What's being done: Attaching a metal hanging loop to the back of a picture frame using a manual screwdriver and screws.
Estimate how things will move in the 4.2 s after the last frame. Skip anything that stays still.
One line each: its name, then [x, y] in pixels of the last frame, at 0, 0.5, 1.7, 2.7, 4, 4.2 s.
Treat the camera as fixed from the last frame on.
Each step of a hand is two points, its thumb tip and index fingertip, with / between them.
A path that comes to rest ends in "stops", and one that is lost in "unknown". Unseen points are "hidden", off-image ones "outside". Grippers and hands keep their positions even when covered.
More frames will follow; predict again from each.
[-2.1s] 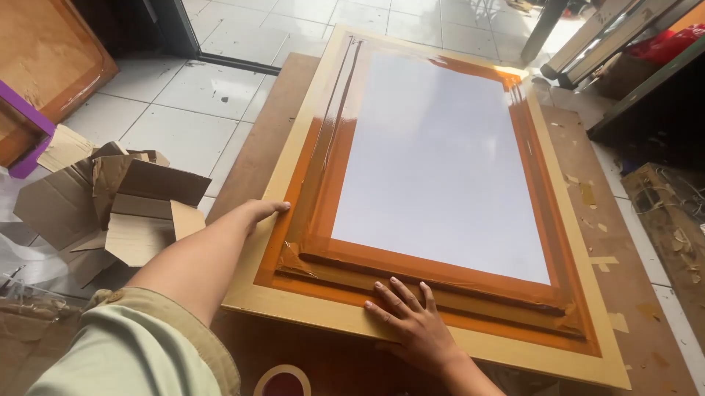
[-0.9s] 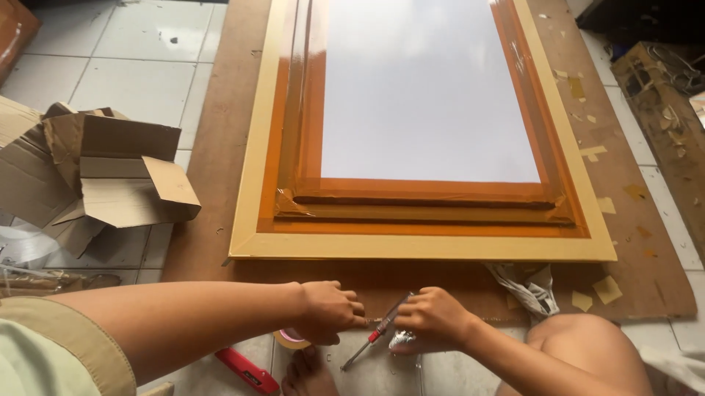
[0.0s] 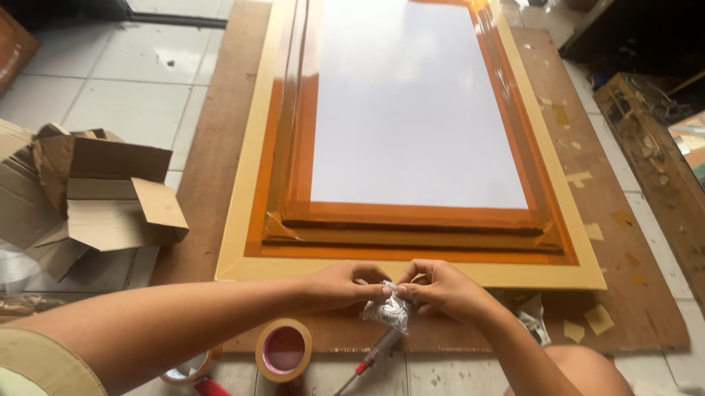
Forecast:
small clear plastic hardware bag: [389, 308] [361, 273] [366, 252] [357, 268] stops
left hand: [390, 292]/[391, 285] [359, 282]/[365, 269] [373, 261]/[364, 241] [359, 265]/[359, 257] stops
right hand: [395, 290]/[403, 290] [369, 267]/[378, 269] [387, 240]/[390, 248] [368, 265]/[372, 276] [369, 269]/[369, 272] [367, 264]/[380, 270]

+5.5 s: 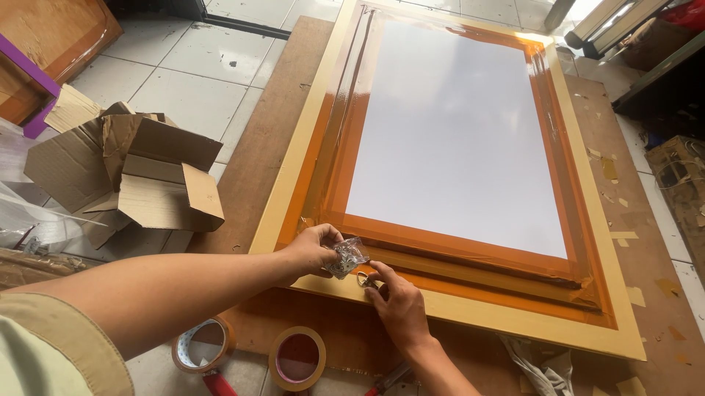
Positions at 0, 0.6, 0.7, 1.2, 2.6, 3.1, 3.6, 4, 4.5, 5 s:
screwdriver with clear handle and red collar: [387, 382] [387, 382] [387, 382] [387, 382] [387, 382] [387, 382] [387, 382] [387, 382] [387, 382] [388, 367]
small clear plastic hardware bag: [347, 257] [358, 279] [360, 279] [356, 292] [344, 335] [335, 337] [302, 315] [281, 311] stops
metal D-ring hanger: hidden hidden hidden [392, 287] hidden hidden hidden hidden [370, 345] [370, 345]
left hand: [339, 258]/[341, 246] [353, 283]/[358, 264] [356, 280]/[364, 262] [354, 289]/[360, 274] [341, 350]/[344, 324] [333, 341]/[340, 327] [304, 325]/[312, 311] [303, 335]/[313, 314] [386, 303]/[382, 297] [390, 239]/[390, 241]
right hand: [368, 291]/[372, 264] [371, 273]/[369, 267] [366, 277]/[367, 268] [397, 284]/[399, 294] [364, 346]/[366, 339] [368, 346]/[368, 338] [355, 349]/[357, 338] [351, 338]/[356, 337] [379, 321]/[383, 303] [393, 377]/[394, 367]

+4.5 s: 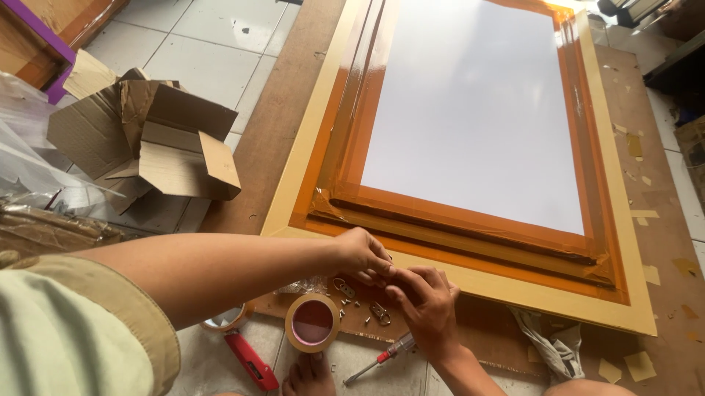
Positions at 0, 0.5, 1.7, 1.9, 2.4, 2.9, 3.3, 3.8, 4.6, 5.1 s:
screwdriver with clear handle and red collar: [389, 353] [394, 331] [407, 227] [418, 205] [367, 241] [361, 215] [375, 236] [398, 228] [404, 255] [408, 257]
left hand: [396, 272]/[392, 267] [402, 210]/[402, 211] [387, 212]/[387, 225] [396, 201]/[401, 204] [376, 239]/[385, 246] [363, 203]/[364, 211] [384, 222]/[383, 227] [397, 221]/[400, 228] [373, 216]/[381, 219] [378, 214]/[385, 217]
right hand: [389, 289]/[393, 272] [401, 343]/[402, 333] [430, 225]/[413, 230] [446, 201]/[428, 208] [501, 165]/[479, 174] [427, 214]/[416, 217] [396, 244]/[380, 220] [415, 241]/[401, 239] [424, 280]/[420, 262] [426, 274]/[420, 263]

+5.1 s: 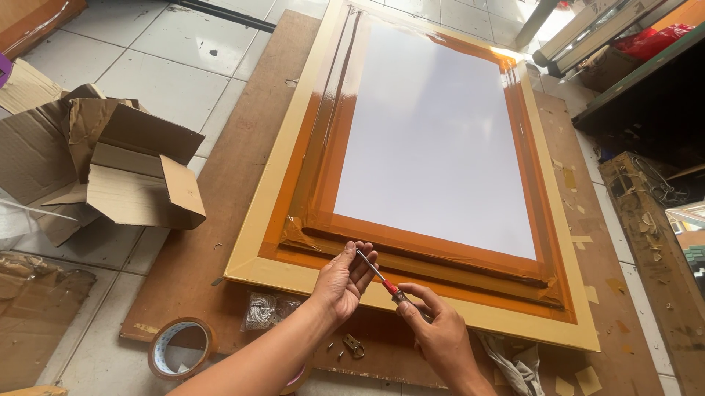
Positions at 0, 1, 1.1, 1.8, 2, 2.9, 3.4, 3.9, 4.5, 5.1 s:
screwdriver with clear handle and red collar: [397, 293] [394, 292] [394, 291] [390, 291] [397, 292] [405, 291] [409, 292] [420, 294] [419, 297] [413, 298]
metal D-ring hanger: [355, 283] [355, 283] [355, 283] [361, 288] [368, 290] [384, 294] [384, 294] [392, 295] stops
small silver screw: [358, 252] [366, 291] [364, 290] [371, 294] [379, 296] [391, 299] [395, 300] stops
left hand: [352, 242]/[358, 245] [373, 299]/[379, 287] [372, 297]/[377, 285] [381, 301]/[383, 292] [389, 305]/[391, 295] [404, 316]/[405, 313] [304, 282]/[311, 273] [348, 316]/[390, 299] [354, 315]/[389, 302] [335, 317]/[382, 300]
right hand: [401, 303]/[395, 291] [410, 295]/[398, 294] [406, 294]/[395, 292] [414, 288]/[399, 298] [421, 287]/[407, 300] [411, 285]/[411, 291] [420, 294]/[416, 293] [427, 291]/[440, 278] [419, 288]/[447, 305] [415, 294]/[431, 306]

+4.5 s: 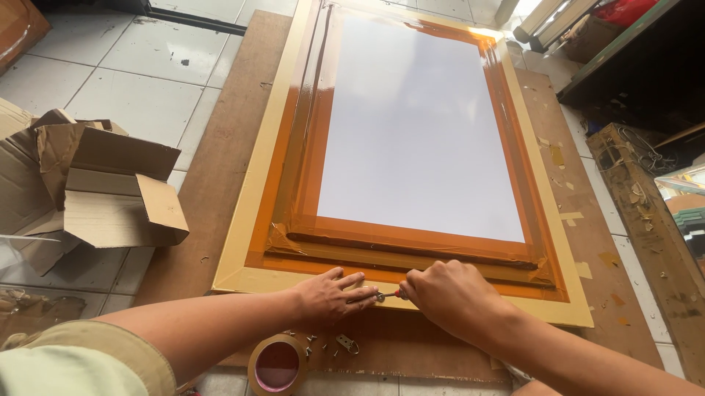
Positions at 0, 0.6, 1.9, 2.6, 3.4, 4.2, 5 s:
left hand: [344, 315]/[378, 299] [326, 319]/[371, 298] [336, 317]/[378, 291] [336, 312]/[375, 290] [337, 312]/[374, 292] [338, 315]/[378, 290] [334, 308]/[372, 284]
right hand: [400, 285]/[429, 299] [396, 291]/[414, 302] [408, 289]/[423, 293] [420, 306]/[407, 267] [416, 294]/[417, 301] [402, 287]/[423, 272] [426, 299]/[404, 307]

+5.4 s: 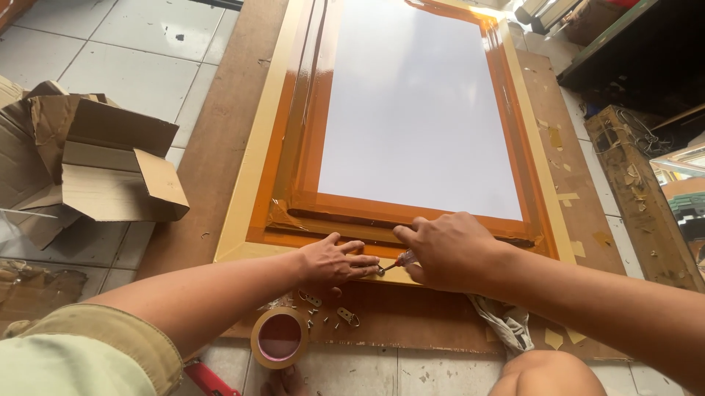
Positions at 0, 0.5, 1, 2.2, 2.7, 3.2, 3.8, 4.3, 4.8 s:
left hand: [333, 293]/[375, 269] [334, 291]/[374, 268] [333, 291]/[374, 269] [333, 291]/[374, 270] [327, 281]/[367, 260] [325, 278]/[372, 266] [324, 273]/[373, 268] stops
right hand: [411, 268]/[405, 241] [401, 257]/[427, 261] [398, 256]/[408, 268] [408, 249]/[420, 264] [409, 244]/[419, 257] [405, 240]/[411, 250] [416, 245]/[410, 242] [412, 252]/[405, 256] [418, 272]/[394, 272]

